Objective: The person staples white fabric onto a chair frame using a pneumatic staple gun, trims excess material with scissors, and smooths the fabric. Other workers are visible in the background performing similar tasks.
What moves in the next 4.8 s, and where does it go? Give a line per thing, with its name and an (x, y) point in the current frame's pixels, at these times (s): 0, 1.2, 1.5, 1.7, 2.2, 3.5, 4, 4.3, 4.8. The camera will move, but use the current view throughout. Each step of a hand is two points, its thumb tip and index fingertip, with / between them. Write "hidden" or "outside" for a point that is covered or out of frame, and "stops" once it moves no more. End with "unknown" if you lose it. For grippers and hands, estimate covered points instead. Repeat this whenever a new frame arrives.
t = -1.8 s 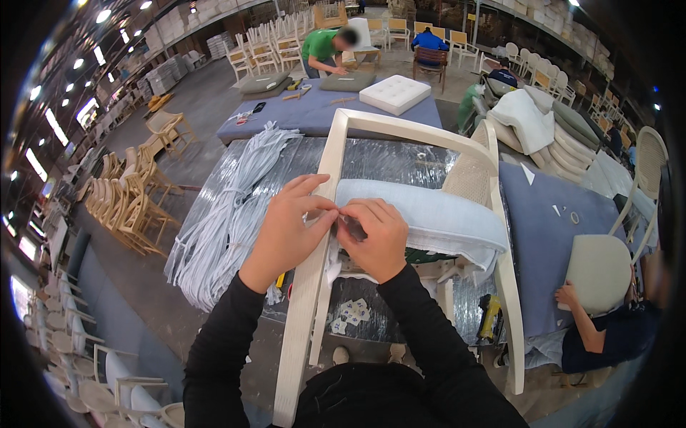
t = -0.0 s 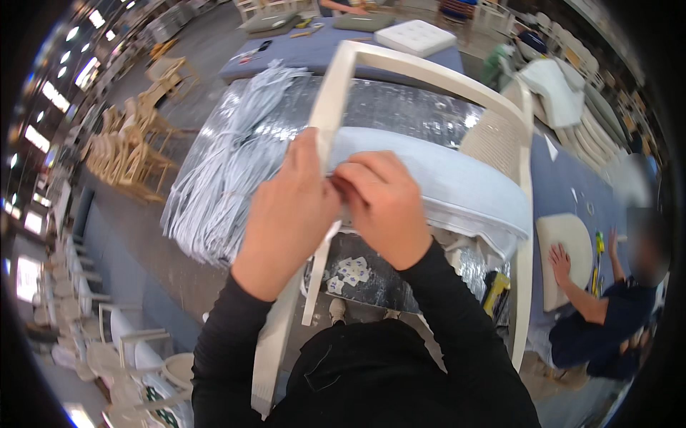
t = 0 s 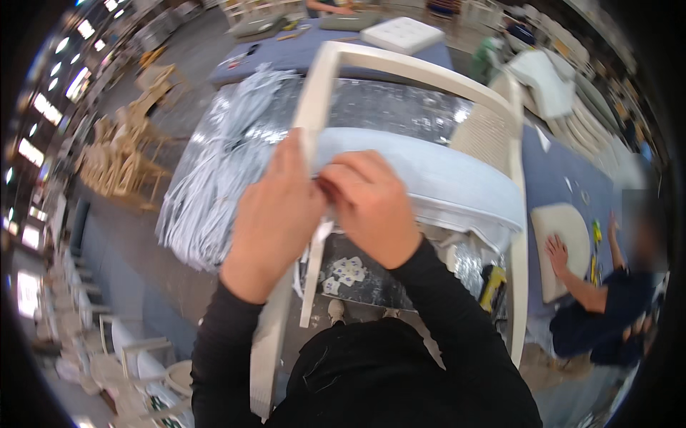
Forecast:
cream wooden armchair with pale blue seat: (423, 193) (409, 194) (414, 198) (411, 197) (417, 199) (411, 180) (416, 183) (413, 188) (402, 190)
yellow pneumatic staple gun: (492, 287) (506, 289) (459, 301) (410, 300) (328, 270) (336, 239) (343, 245) (355, 243) (363, 260)
left hand: (306, 184)/(294, 134) (283, 185)/(260, 127) (305, 187)/(294, 129) (321, 172)/(308, 116) (321, 166)/(335, 119) (317, 156)/(353, 134) (315, 155)/(348, 134) (315, 159)/(347, 131) (326, 174)/(366, 126)
right hand: (333, 191)/(328, 177) (491, 296)/(506, 289) (449, 302)/(451, 300) (400, 289)/(401, 277) (323, 236)/(340, 223) (291, 267)/(311, 245) (289, 273)/(314, 238) (285, 267)/(319, 227) (289, 258)/(327, 229)

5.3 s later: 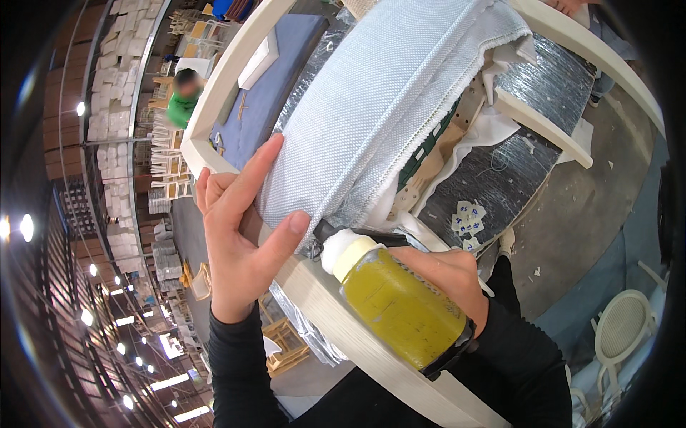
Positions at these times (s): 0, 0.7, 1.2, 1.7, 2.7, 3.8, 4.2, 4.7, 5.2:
cream wooden armchair with pale blue seat: (381, 118) (383, 118) (392, 110) (397, 100) (386, 100) (363, 153) (370, 144) (387, 96) (400, 27)
yellow pneumatic staple gun: (399, 303) (394, 308) (391, 297) (517, 325) (596, 279) (543, 62) (554, 65) stops
left hand: (308, 224)/(273, 147) (306, 226)/(272, 147) (285, 208)/(272, 152) (327, 211)/(287, 145) (309, 266)/(303, 251) (498, 283)/(489, 286) (476, 282)/(470, 283) (460, 256)/(467, 255) (427, 274)/(430, 272)
right hand: (382, 321)/(377, 256) (382, 325)/(374, 263) (378, 318)/(374, 261) (512, 334)/(522, 323) (594, 292)/(599, 274) (555, 93)/(541, 68) (531, 142)/(524, 133) (333, 314)/(332, 285) unknown

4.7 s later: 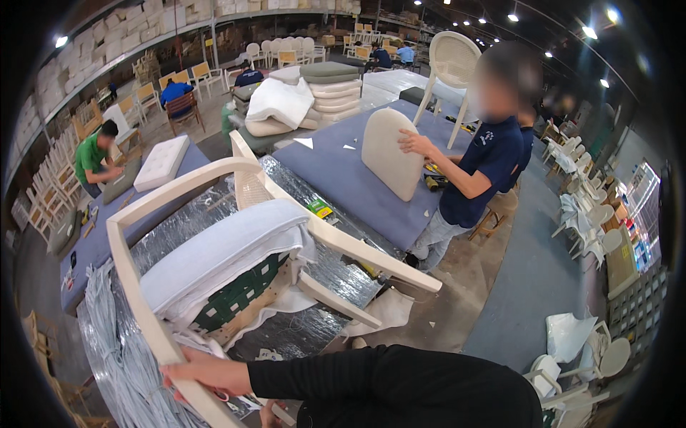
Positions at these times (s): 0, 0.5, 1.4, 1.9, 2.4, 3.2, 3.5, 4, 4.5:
cream wooden armchair with pale blue seat: (225, 262) (242, 228) (232, 206) (229, 216) (231, 223) stops
pale fabric piping strip: hidden hidden (251, 386) (251, 386) (251, 386) (251, 386) (177, 374) (177, 372) (199, 393)
left hand: (267, 394)/(274, 395) (231, 392)/(236, 394) (205, 401)/(196, 427) (222, 183)/(210, 186) (190, 233)/(182, 208) (206, 376)/(193, 374) (219, 375)/(215, 380) (225, 382)/(218, 386) (234, 359)/(228, 359)
right hand: (163, 362)/(161, 357) (213, 217)/(197, 219) (327, 170)/(290, 171) (343, 170)/(304, 180) (346, 171)/(314, 176) (276, 290)/(273, 293) (286, 299)/(282, 301) (295, 297)/(293, 299) (289, 307)/(287, 307)

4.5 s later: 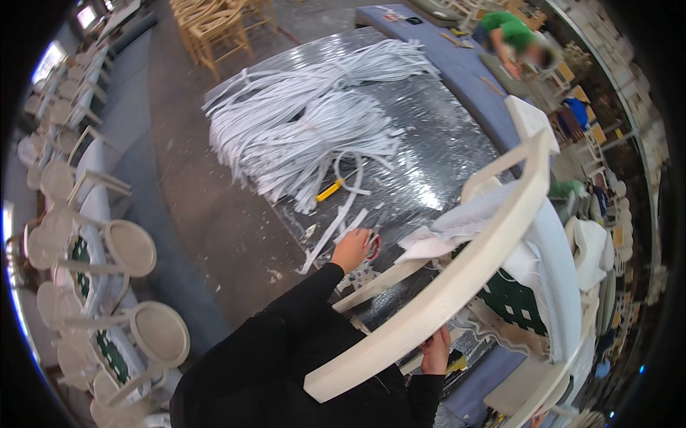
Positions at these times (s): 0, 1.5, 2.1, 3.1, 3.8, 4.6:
red and white scissors: (374, 245) (374, 245) (374, 245) (374, 245) (374, 245) (350, 247)
pale fabric piping strip: (341, 219) (489, 331) (480, 319) (315, 283) (454, 327) (469, 346)
left hand: (371, 244)/(369, 234) (430, 312)/(436, 298) (416, 313)/(416, 301) (204, 209)/(201, 195) (444, 339)/(459, 320) (350, 250)/(346, 249)
right hand: (434, 324)/(432, 318) (434, 311)/(436, 301) (446, 303)/(446, 299) (401, 273)/(410, 253) (473, 325)/(470, 313) (509, 352)/(505, 344)

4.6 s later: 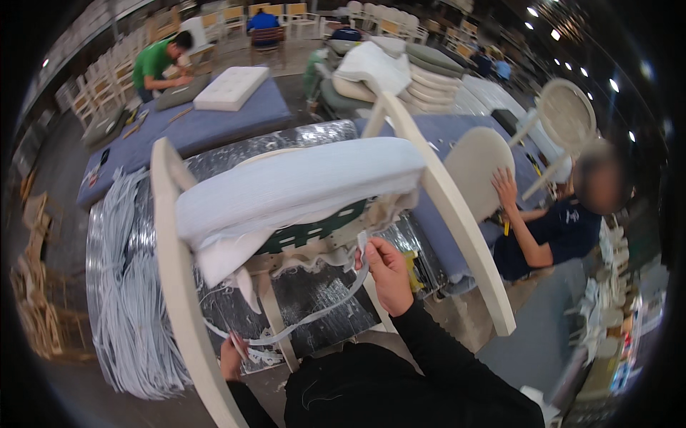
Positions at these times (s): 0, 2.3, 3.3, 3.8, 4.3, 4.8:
red and white scissors: (238, 343) (319, 272) (366, 312) (308, 282) (302, 285) (350, 322)
pale fabric piping strip: (311, 318) (348, 278) (325, 316) (270, 340) (266, 342) (299, 332)
left hand: (245, 341)/(243, 344) (346, 278)/(334, 278) (381, 323)/(374, 319) (344, 282)/(328, 281) (346, 293)/(327, 288) (377, 341)/(368, 328)
right hand: (367, 246)/(357, 247) (355, 262)/(352, 260) (374, 249)/(371, 244) (354, 279)/(351, 273) (349, 287)/(342, 282) (363, 269)/(355, 265)

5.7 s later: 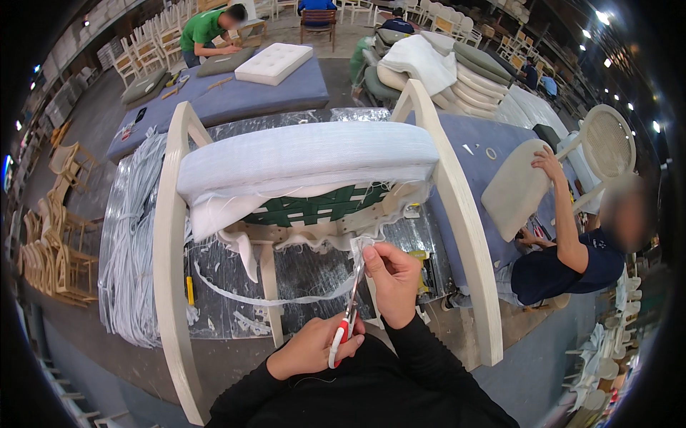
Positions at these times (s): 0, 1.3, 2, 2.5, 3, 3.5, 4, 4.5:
red and white scissors: (348, 318) (291, 267) (321, 298) (301, 306) (263, 306) (231, 304) (204, 302) (204, 302)
pale fabric piping strip: (284, 302) (321, 312) (252, 299) (238, 301) (259, 311) (283, 314) (313, 303) (248, 307)
left hand: (362, 340)/(357, 333) (321, 282)/(310, 277) (322, 316)/(317, 297) (308, 318)/(305, 304) (236, 313)/(233, 312) (281, 274)/(283, 268) (322, 273)/(324, 269) (318, 274)/(313, 268)
right hand: (363, 253)/(360, 249) (336, 285)/(331, 274) (347, 265)/(348, 256) (322, 269)/(323, 258) (290, 266)/(288, 256) (297, 283)/(292, 277) (333, 284)/(329, 276) (327, 284)/(322, 273)

